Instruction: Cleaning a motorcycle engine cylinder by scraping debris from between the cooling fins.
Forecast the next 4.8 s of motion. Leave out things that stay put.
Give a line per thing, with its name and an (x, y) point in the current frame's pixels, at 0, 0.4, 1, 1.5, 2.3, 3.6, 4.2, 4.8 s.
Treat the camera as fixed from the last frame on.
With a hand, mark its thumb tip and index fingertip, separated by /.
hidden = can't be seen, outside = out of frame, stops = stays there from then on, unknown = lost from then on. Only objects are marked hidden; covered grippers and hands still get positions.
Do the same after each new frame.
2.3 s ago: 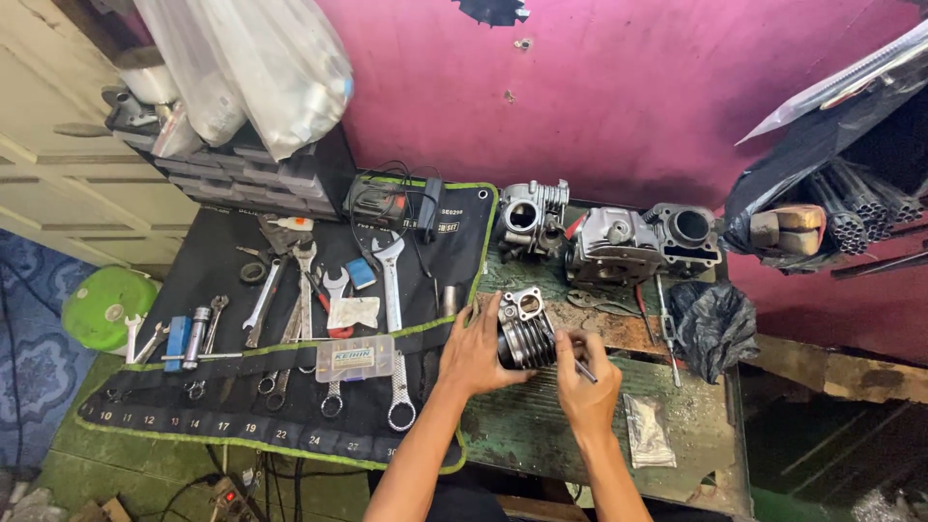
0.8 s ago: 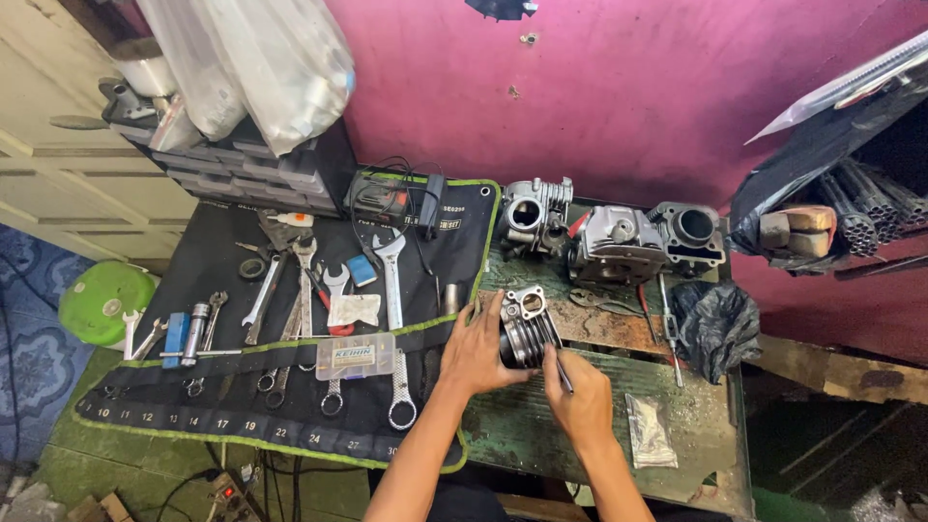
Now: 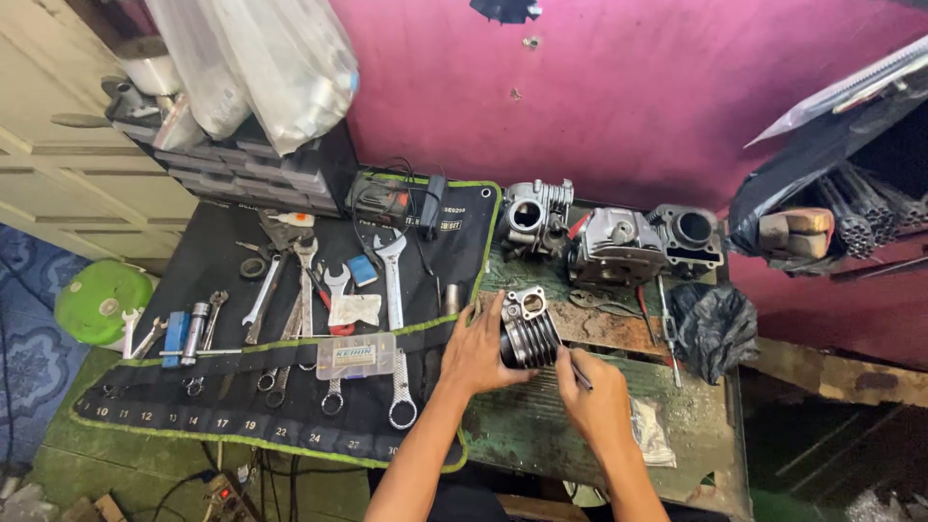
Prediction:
thin metal scraper knife: (576, 371) (586, 398) (581, 374) (589, 381) (584, 374) (570, 289) (572, 312) (585, 372)
right hand: (560, 355)/(575, 385) (568, 382)/(566, 406) (566, 354)/(574, 383) (573, 369)/(569, 370) (568, 358)/(563, 356) (560, 301)/(555, 294) (562, 325)/(552, 323) (567, 365)/(565, 344)

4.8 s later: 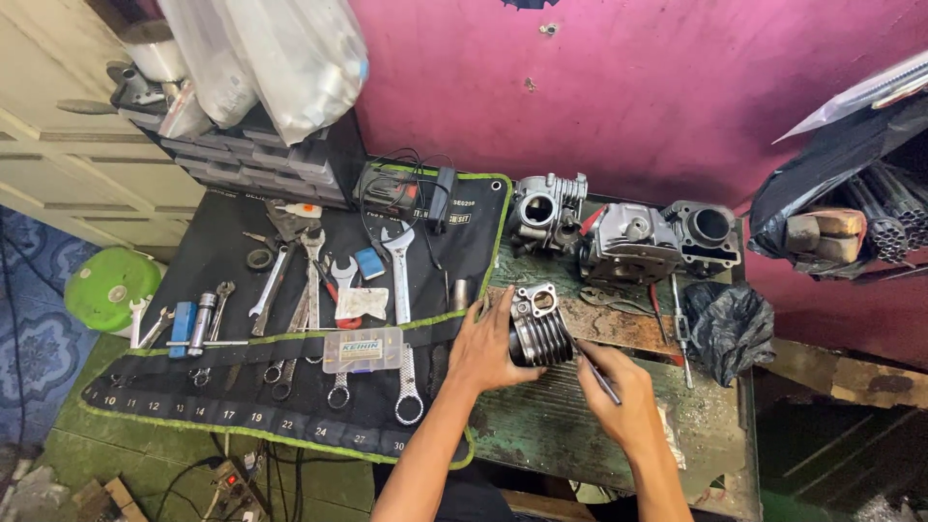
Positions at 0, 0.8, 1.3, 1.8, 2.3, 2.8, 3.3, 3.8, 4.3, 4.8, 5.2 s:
thin metal scraper knife: (597, 374) (595, 338) (589, 323) (590, 321) (590, 319) (589, 326) (590, 319) stops
right hand: (579, 366)/(577, 344) (567, 338)/(572, 341) (567, 316)/(565, 322) (574, 317)/(571, 323) (573, 320)/(570, 321) (571, 323)/(566, 325) (570, 315)/(564, 317) stops

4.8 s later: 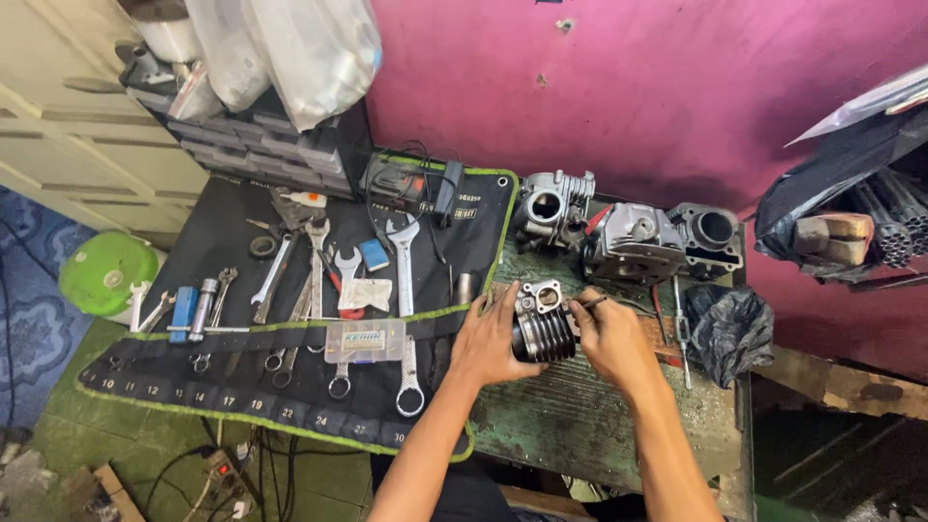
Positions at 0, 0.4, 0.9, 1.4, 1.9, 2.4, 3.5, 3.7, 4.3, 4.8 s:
thin metal scraper knife: (590, 304) (595, 309) (593, 314) (590, 310) (581, 313) (592, 315) (605, 364) (598, 367) (610, 359) (613, 332)
right hand: (573, 308)/(570, 313) (580, 310)/(573, 314) (578, 319)/(576, 324) (573, 312)/(571, 318) (568, 323)/(575, 329) (583, 322)/(583, 326) (585, 356)/(582, 332) (579, 358)/(573, 342) (591, 348)/(591, 340) (597, 323)/(589, 321)

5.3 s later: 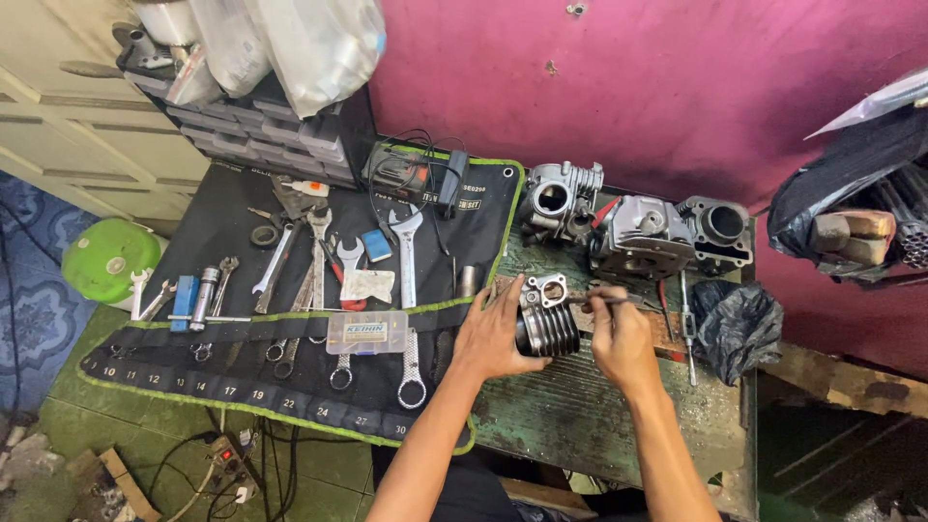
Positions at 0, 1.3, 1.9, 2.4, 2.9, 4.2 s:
thin metal scraper knife: (596, 300) (618, 340) (599, 307) (597, 310) (600, 313) (601, 322)
right hand: (595, 303)/(587, 302) (605, 347)/(600, 345) (587, 312)/(582, 312) (582, 311)/(574, 312) (588, 316)/(582, 316) (583, 313)/(571, 309)

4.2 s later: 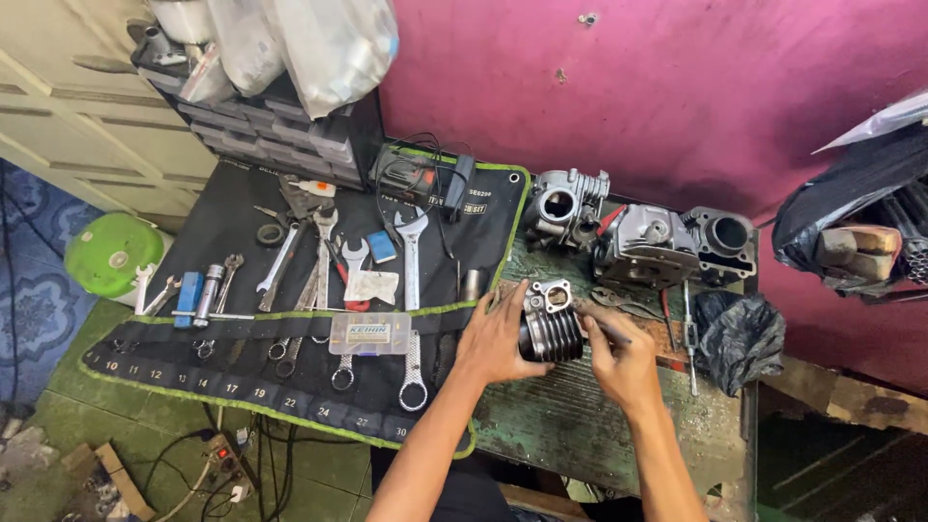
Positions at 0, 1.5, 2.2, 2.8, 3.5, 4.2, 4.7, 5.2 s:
thin metal scraper knife: (606, 329) (611, 336) (604, 308) (608, 298) (603, 320) (591, 290) (604, 327) (605, 346)
right hand: (588, 320)/(577, 315) (588, 332)/(582, 330) (593, 305)/(592, 313) (592, 294)/(595, 311) (580, 307)/(592, 326) (577, 298)/(582, 306) (591, 330)/(588, 334) (584, 334)/(579, 340)

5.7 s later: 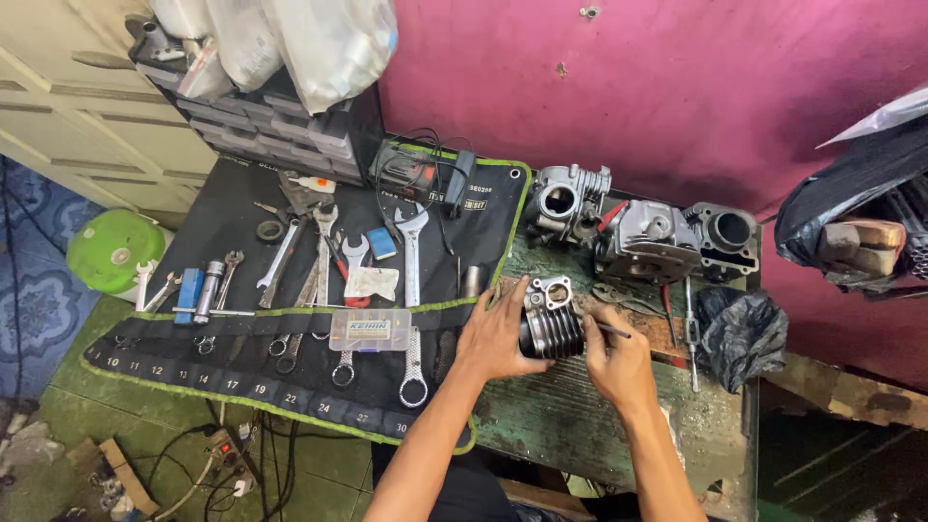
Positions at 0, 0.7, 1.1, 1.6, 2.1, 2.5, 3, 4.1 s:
black finned engine cylinder: (551, 320) (550, 320) (550, 321) (552, 321) (551, 320) (551, 321) (550, 339) (547, 331)
thin metal scraper knife: (608, 328) (608, 344) (619, 365) (619, 357) (621, 385) (621, 425) (626, 427) (572, 401)
left hand: (546, 368)/(527, 277) (552, 366)/(525, 275) (551, 368)/(526, 277) (552, 367)/(527, 276) (552, 366)/(525, 275) (560, 366)/(527, 279) (552, 355)/(547, 292) (542, 374)/(535, 295)
right hand: (587, 320)/(581, 322) (588, 341)/(589, 346) (600, 352)/(590, 349) (599, 349)/(594, 341) (600, 373)/(595, 370) (607, 416)/(601, 410) (621, 421)/(617, 401) (553, 378)/(556, 362)

